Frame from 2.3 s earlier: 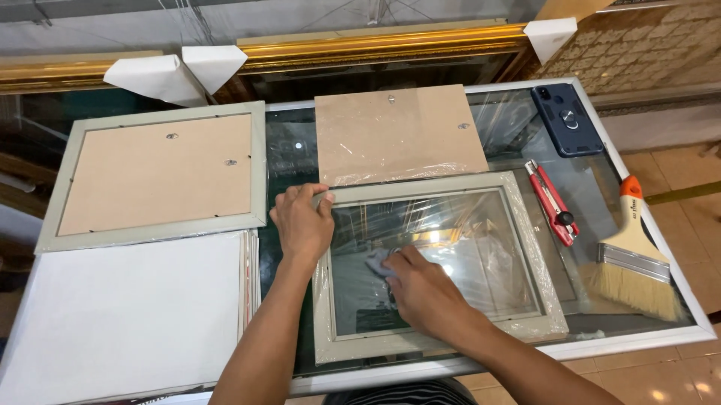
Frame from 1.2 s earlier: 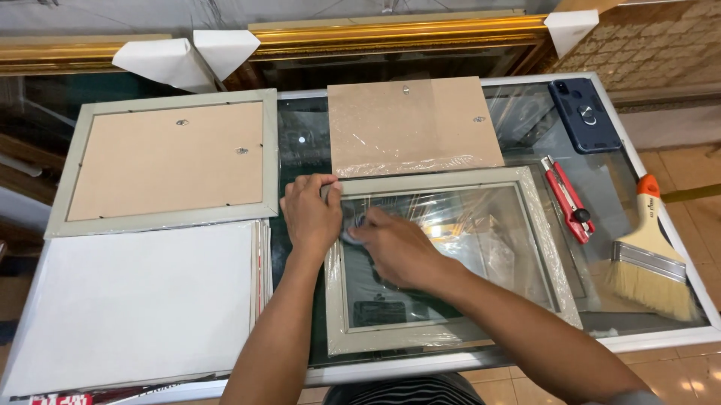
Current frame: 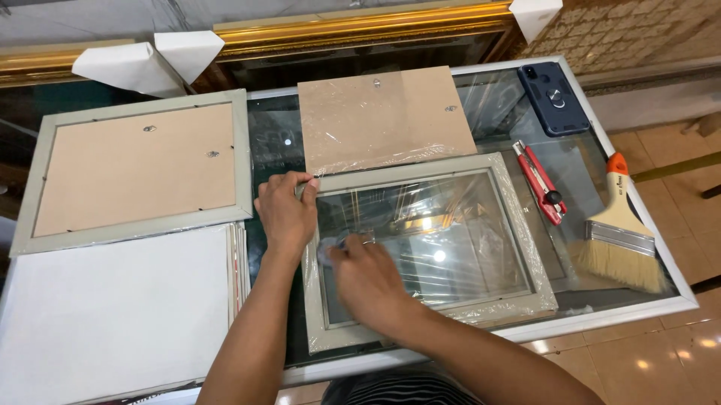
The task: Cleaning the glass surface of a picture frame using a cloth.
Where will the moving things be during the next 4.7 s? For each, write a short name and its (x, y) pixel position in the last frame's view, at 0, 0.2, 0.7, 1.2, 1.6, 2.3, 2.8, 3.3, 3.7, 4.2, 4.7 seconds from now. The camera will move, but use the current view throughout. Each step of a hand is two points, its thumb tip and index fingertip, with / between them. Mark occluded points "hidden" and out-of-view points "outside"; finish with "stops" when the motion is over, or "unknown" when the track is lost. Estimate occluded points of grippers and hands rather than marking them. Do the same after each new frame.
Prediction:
small grey-blue cloth: (330, 251) (440, 213) (330, 210) (478, 179) (462, 184) (332, 238) (384, 231) (403, 284) (417, 182) (444, 271) (470, 277)
left hand: (313, 184)/(312, 182) (312, 184)/(311, 183) (316, 184)/(311, 183) (313, 184)/(308, 182) (308, 180)/(310, 182) (305, 185)/(313, 183) (332, 175)/(321, 169) (365, 176)/(350, 173) (405, 167)/(390, 159) (412, 166)/(397, 157) (430, 169)/(418, 160)
right hand: (341, 265)/(332, 253) (449, 229)/(441, 213) (339, 225)/(330, 212) (492, 197)/(478, 182) (462, 202)/(459, 185) (347, 243)/(333, 246) (406, 243)/(383, 236) (428, 292)/(408, 297) (440, 203)/(422, 193) (475, 280)/(452, 281) (496, 287)/(474, 290)

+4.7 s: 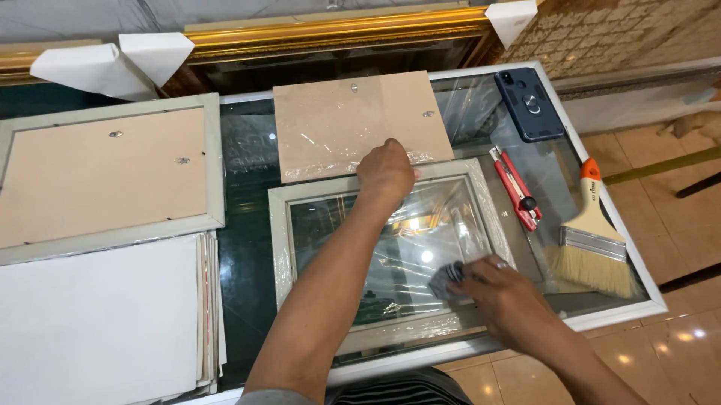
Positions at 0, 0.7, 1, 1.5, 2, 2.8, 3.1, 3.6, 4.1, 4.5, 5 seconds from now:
small grey-blue cloth: (448, 280) (385, 212) (378, 232) (309, 209) (363, 202) (474, 196) (492, 259) (361, 257) (354, 220) (387, 211) (435, 192)
left hand: (407, 172)/(395, 163) (372, 214)/(364, 195) (375, 236)/(364, 235) (308, 218)/(298, 205) (369, 222)/(356, 217) (474, 209)/(468, 212) (488, 274)/(491, 273) (362, 278)/(359, 244) (365, 227)/(351, 214) (363, 233)/(367, 207) (281, 195)/(278, 192)
right hand: (474, 289)/(452, 293) (392, 205)/(390, 193) (379, 225)/(386, 214) (458, 183)/(459, 160) (477, 178)/(479, 169) (482, 178)/(479, 165) (481, 174)/(481, 168) (485, 182)/(488, 166) (366, 265)/(363, 214) (399, 229)/(400, 211) (436, 215)/(446, 202)

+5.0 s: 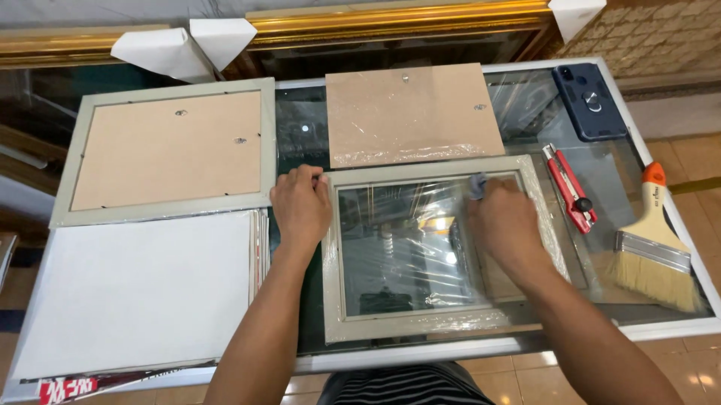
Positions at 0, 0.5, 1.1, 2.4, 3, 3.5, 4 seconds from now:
small grey-blue cloth: (478, 187) (367, 197) (340, 206) (517, 232) (346, 196) (397, 282) (406, 242)
left hand: (324, 179)/(321, 176) (326, 179)/(321, 175) (334, 179)/(326, 176) (336, 179)/(325, 176) (335, 176)/(327, 174) (332, 178)/(319, 161) (376, 169)/(360, 160)
right hand: (477, 210)/(488, 198) (378, 212)/(379, 207) (355, 216)/(351, 201) (520, 249)/(531, 238) (367, 199)/(353, 190) (414, 287)/(391, 281) (429, 247)/(411, 238)

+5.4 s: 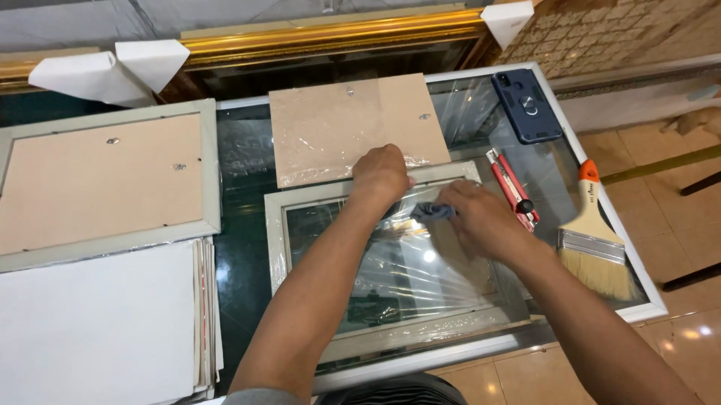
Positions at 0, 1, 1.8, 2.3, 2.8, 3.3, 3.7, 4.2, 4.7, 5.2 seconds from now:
small grey-blue cloth: (431, 211) (348, 275) (312, 247) (425, 197) (302, 248) (356, 266) (345, 225) (345, 230) (277, 200) (314, 213)
left hand: (410, 184)/(391, 176) (281, 203)/(275, 201) (282, 197)/(276, 198) (274, 198)/(275, 200) (276, 197)/(277, 202) (260, 188)/(268, 186) (341, 224)/(339, 220) (341, 236)/(326, 237) (280, 207)/(274, 200) (324, 226)/(316, 215)
right hand: (455, 217)/(441, 207) (349, 305)/(354, 278) (322, 272)/(325, 253) (424, 215)/(431, 199) (322, 247)/(301, 242) (360, 266)/(349, 245) (349, 213)/(345, 200) (348, 219)/(367, 218) (421, 187)/(425, 169) (466, 167)/(469, 161)

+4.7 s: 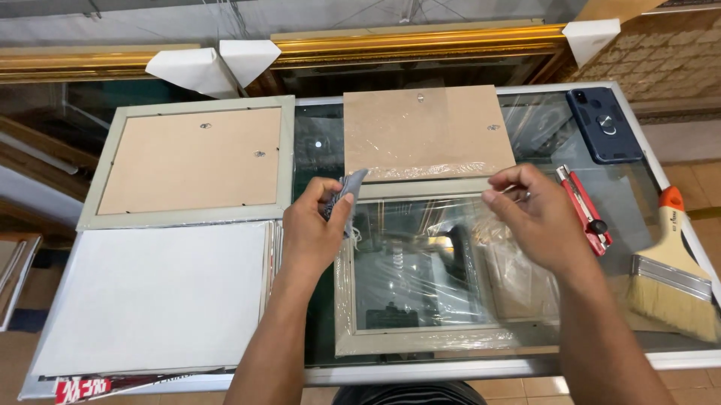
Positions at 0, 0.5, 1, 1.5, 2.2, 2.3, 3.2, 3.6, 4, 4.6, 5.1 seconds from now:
small grey-blue cloth: (347, 194) (372, 211) (406, 206) (474, 204) (526, 198) (531, 210) (418, 313) (392, 298) (531, 262) (392, 238) (529, 229)
grey picture frame with glass pane: (451, 266) (443, 268) (442, 268) (441, 271) (437, 266) (435, 265) (439, 261) (440, 264) stops
left hand: (349, 201)/(343, 193) (381, 224)/(373, 213) (416, 228)/(409, 214) (481, 223)/(473, 212) (520, 210)/(521, 207) (521, 223)/(521, 222) (399, 299)/(416, 313) (383, 289)/(394, 306) (516, 259)/(518, 259) (390, 256)/(381, 236) (532, 247)/(527, 247)
right hand: (489, 197)/(494, 180) (528, 184)/(531, 177) (531, 184)/(531, 178) (529, 188)/(531, 180) (533, 192)/(527, 179) (529, 192)/(526, 178) (532, 191)/(528, 177) (532, 194)/(527, 181) (535, 193)/(530, 180) (532, 194)/(527, 180) (539, 194)/(530, 182)

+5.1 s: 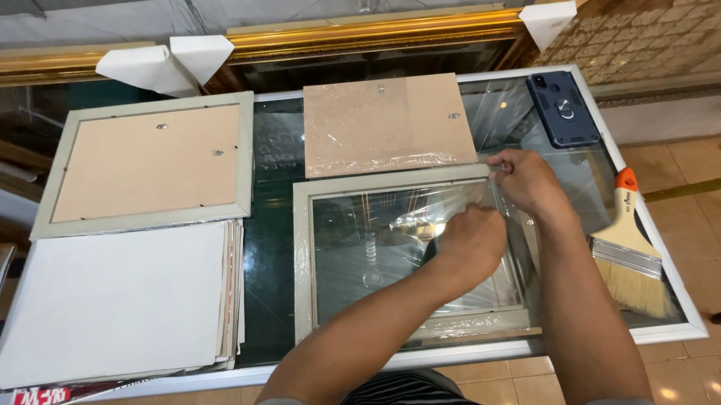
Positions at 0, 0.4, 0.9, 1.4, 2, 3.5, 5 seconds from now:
small grey-blue cloth: (484, 214) (327, 209) (464, 191) (330, 210) (420, 195) (499, 241) (487, 196)
left hand: (487, 231)/(484, 231) (321, 224)/(319, 216) (470, 209)/(469, 205) (326, 214)/(315, 210) (415, 205)/(411, 205) (492, 255)/(499, 229) (307, 177)/(299, 175)
right hand: (498, 178)/(490, 167) (495, 179)/(488, 165) (500, 179)/(488, 167) (501, 176)/(487, 163) (495, 179)/(489, 166) (503, 177)/(496, 157) (479, 207)/(493, 193)

